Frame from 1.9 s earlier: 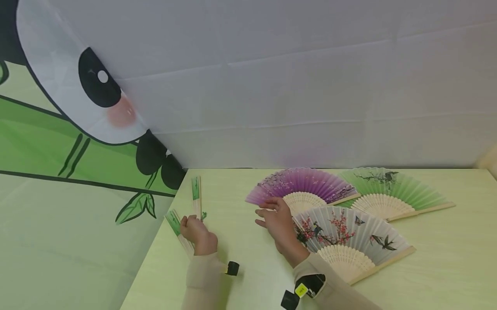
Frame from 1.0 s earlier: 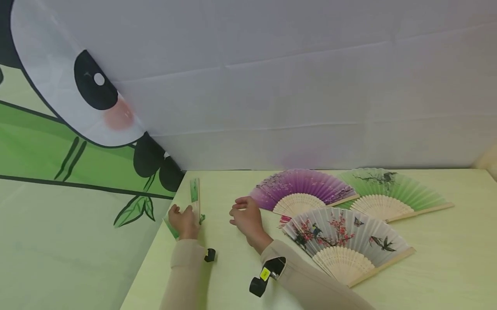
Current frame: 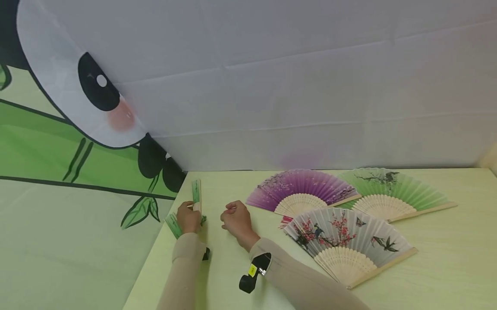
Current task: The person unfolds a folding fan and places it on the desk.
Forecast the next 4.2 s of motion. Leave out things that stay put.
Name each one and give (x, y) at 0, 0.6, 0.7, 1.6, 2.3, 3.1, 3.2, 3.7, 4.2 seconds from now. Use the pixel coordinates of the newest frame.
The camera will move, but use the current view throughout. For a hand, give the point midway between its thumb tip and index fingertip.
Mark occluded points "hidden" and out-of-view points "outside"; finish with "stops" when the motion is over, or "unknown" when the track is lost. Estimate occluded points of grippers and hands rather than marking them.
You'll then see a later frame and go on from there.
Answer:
green folding fan: (196, 201) (202, 203) (203, 202) (213, 199) (239, 195) (260, 192) (263, 192) (271, 196) (271, 199)
left hand: (187, 207) (191, 215) (190, 215) (201, 210) (232, 207) (253, 205) (253, 205) (258, 208) (252, 212)
right hand: (217, 212) (217, 210) (217, 210) (220, 209) (231, 198) (258, 199) (262, 198) (275, 203) (279, 207)

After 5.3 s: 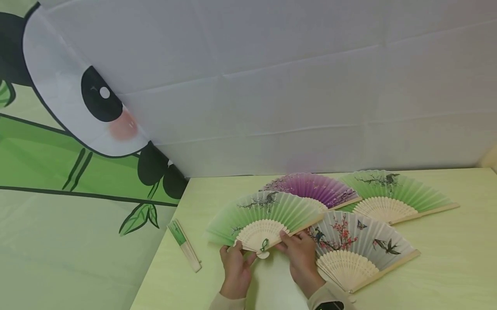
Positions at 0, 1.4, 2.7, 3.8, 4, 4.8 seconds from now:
green folding fan: (264, 220) (259, 241) stops
left hand: (226, 240) (205, 256) (202, 250) (172, 236) (172, 237) (180, 239)
right hand: (276, 227) (276, 249) (283, 252) (233, 225) (221, 225) (213, 222)

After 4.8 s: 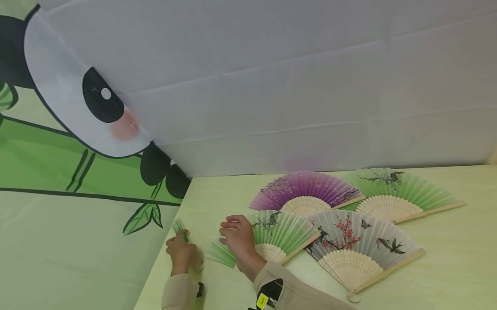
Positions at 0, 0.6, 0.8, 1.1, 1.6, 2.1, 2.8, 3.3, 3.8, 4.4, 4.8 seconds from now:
green folding fan: (187, 242) (188, 242) (189, 240) (196, 231) (221, 226) (229, 224) (232, 212) (232, 207) (229, 201) (228, 195) (226, 191)
left hand: (183, 239) (179, 238) (178, 235) (187, 226) (214, 219) (221, 220) (218, 215) (210, 214) (203, 213) (199, 213) (196, 213)
right hand: (215, 222) (215, 224) (215, 225) (215, 223) (219, 219) (225, 219) (236, 213) (242, 209) (245, 205) stops

